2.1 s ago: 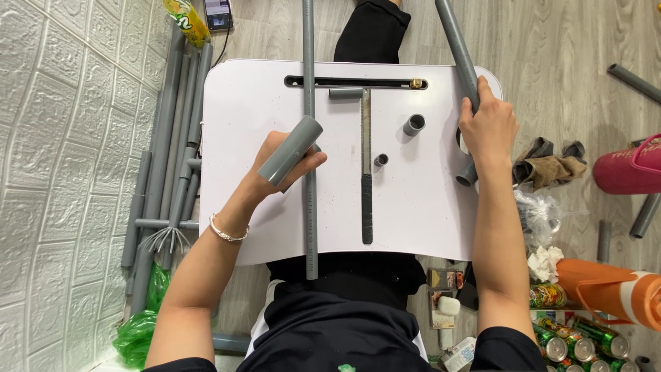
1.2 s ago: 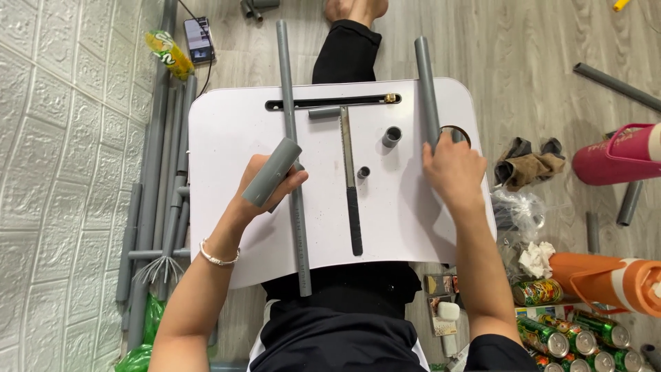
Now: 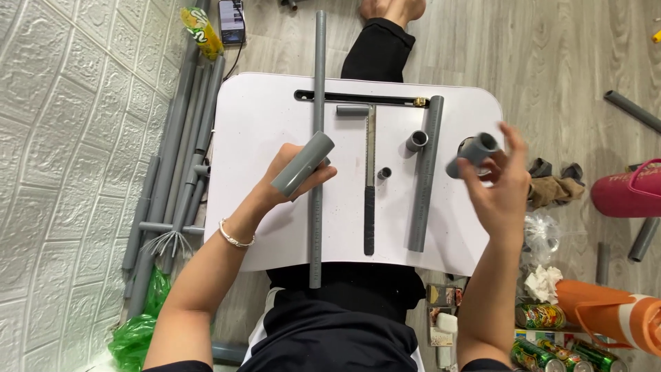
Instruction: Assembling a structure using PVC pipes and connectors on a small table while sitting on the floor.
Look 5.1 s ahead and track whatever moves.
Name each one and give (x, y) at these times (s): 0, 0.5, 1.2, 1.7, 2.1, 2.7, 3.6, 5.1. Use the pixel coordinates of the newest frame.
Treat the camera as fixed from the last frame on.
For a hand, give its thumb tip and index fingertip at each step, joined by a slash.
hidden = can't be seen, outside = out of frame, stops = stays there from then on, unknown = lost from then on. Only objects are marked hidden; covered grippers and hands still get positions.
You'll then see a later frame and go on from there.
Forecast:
H-shaped grey PVC tee assembly: (304, 167) (319, 182) (318, 179) (315, 174) (310, 142) (324, 154) (263, 170) (254, 166)
short blue-grey PVC pipe piece: (472, 155) (364, 147) (352, 156) (351, 153) (345, 155) stops
left hand: (338, 165)/(311, 179) (343, 173)/(319, 184) (348, 174)/(330, 180) (343, 166)/(325, 175) (325, 150)/(323, 140) (310, 149)/(271, 96) (254, 168)/(245, 167) (230, 128)/(230, 150)
right hand: (459, 162)/(502, 123) (357, 158)/(357, 133) (346, 171)/(347, 142) (349, 168)/(344, 134) (355, 152)/(349, 123) (349, 168)/(351, 138) (289, 178)/(282, 159) (261, 135)/(280, 147)

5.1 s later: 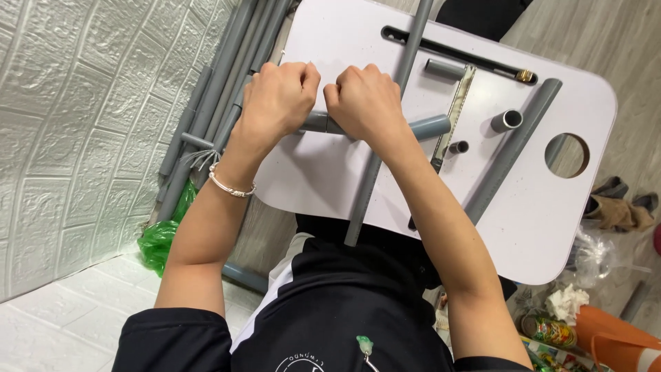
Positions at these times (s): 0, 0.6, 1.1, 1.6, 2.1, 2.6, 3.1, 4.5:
H-shaped grey PVC tee assembly: (322, 122) (326, 122) (325, 129) (339, 135) (398, 249) (428, 307) (413, 289) (444, 252)
left hand: (310, 71)/(301, 97) (314, 77)/(297, 104) (304, 71)/(317, 108) (323, 148)/(319, 123) (389, 273)/(378, 249) (422, 318)/(434, 296) (409, 294)/(409, 275) (440, 263)/(445, 221)
right hand: (340, 89)/(355, 109) (345, 85)/(359, 105) (337, 95)/(348, 109) (360, 158)/(368, 109) (390, 254)/(407, 228) (424, 313)/(435, 286) (412, 299)/(425, 281) (431, 284)/(457, 237)

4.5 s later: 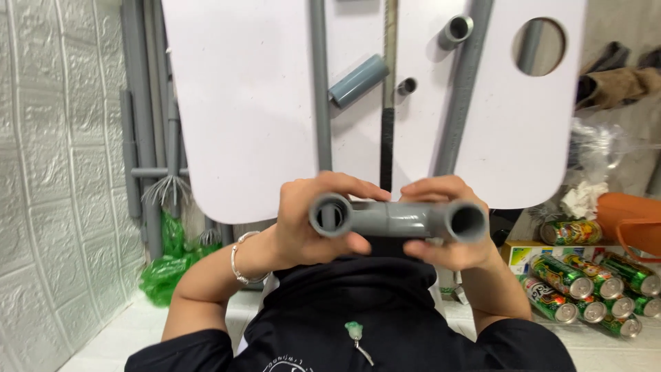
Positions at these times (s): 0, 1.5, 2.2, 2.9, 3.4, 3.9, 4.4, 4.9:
H-shaped grey PVC tee assembly: (393, 219) outside (560, 185) (542, 184) (545, 196) (542, 166) (556, 181) (558, 200)
left hand: (372, 251)/(374, 191) (360, 176)/(367, 153) (479, 233)/(573, 185) (440, 225)/(525, 218) (438, 240)/(540, 223) (431, 209)/(520, 178) (452, 222)/(537, 190) (468, 266)/(509, 190)
right hand: (400, 249)/(412, 190) outside (563, 195)/outside (491, 205)/(607, 126) (497, 214)/(632, 139) (493, 195)/(634, 103) (509, 217)/outside (572, 235)/outside

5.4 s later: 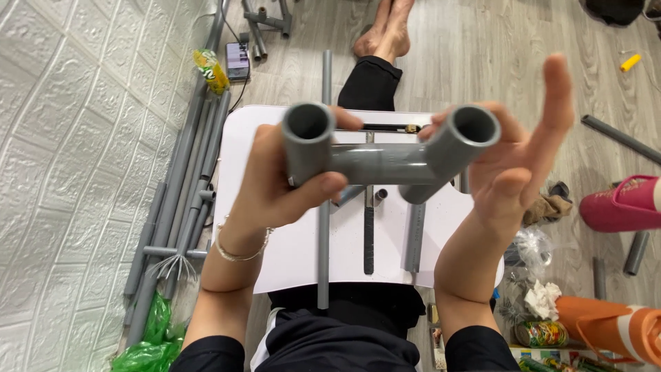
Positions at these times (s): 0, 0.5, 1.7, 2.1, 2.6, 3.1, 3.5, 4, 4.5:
H-shaped grey PVC tee assembly: (380, 163) (322, 137) (295, 207) (292, 208) (295, 208) (303, 206) (289, 202) (287, 198) (289, 204)
grey PVC pipe with angled cut end: hidden hidden hidden hidden (554, 161) (498, 170) (436, 175) (426, 182) (423, 184)
left hand: (344, 186)/(347, 135) (287, 146)/(298, 92) (278, 196)/(269, 179) (275, 197)/(269, 180) (274, 196)/(268, 181) (281, 198)/(274, 186) (266, 194)/(258, 177) (262, 192)/(253, 173) (303, 159)/(298, 158)
right hand: (521, 180)/(557, 70) (504, 213)/(539, 189) (473, 204)/(478, 197) (485, 195)/(492, 188) (531, 180)/(537, 171) (495, 173)/(506, 156) (430, 172)/(443, 156) (423, 165)/(443, 150) (395, 145)/(393, 138)

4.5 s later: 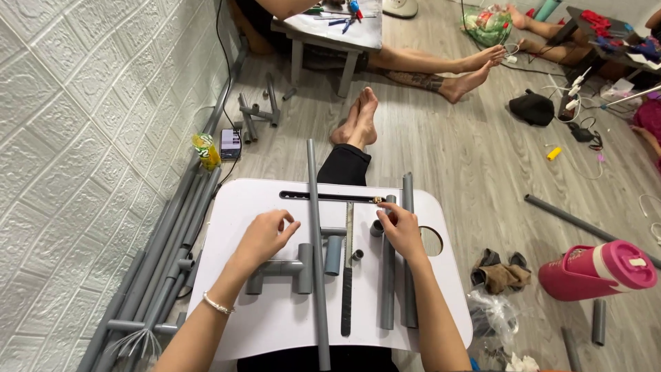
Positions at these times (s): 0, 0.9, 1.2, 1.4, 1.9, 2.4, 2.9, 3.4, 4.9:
left hand: (296, 224)/(291, 223) (297, 238)/(290, 239) (298, 236)/(291, 239) (298, 236)/(290, 238) (295, 229)/(290, 231) (291, 226)/(287, 228) (291, 228)/(284, 230) (293, 230)/(286, 230) (290, 228)/(278, 228)
right hand: (380, 213)/(377, 207) (382, 211)/(377, 209) (380, 217)/(375, 215) (379, 216)/(374, 215) (380, 212)/(376, 210) (381, 212)/(374, 209) (380, 209)/(373, 207) (383, 214)/(376, 211) (355, 242)/(359, 241)

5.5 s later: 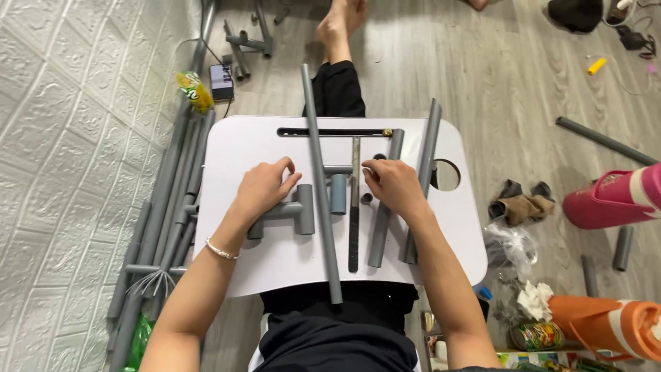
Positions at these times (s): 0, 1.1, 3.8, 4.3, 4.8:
left hand: (287, 178)/(278, 175) (298, 179)/(290, 176) (297, 193)/(293, 193) (299, 183)/(294, 183) (298, 168)/(291, 177)
right hand: (358, 185)/(353, 179) (334, 208)/(335, 172) (374, 180)/(368, 174) (382, 166)/(377, 162) (390, 158)/(378, 155)

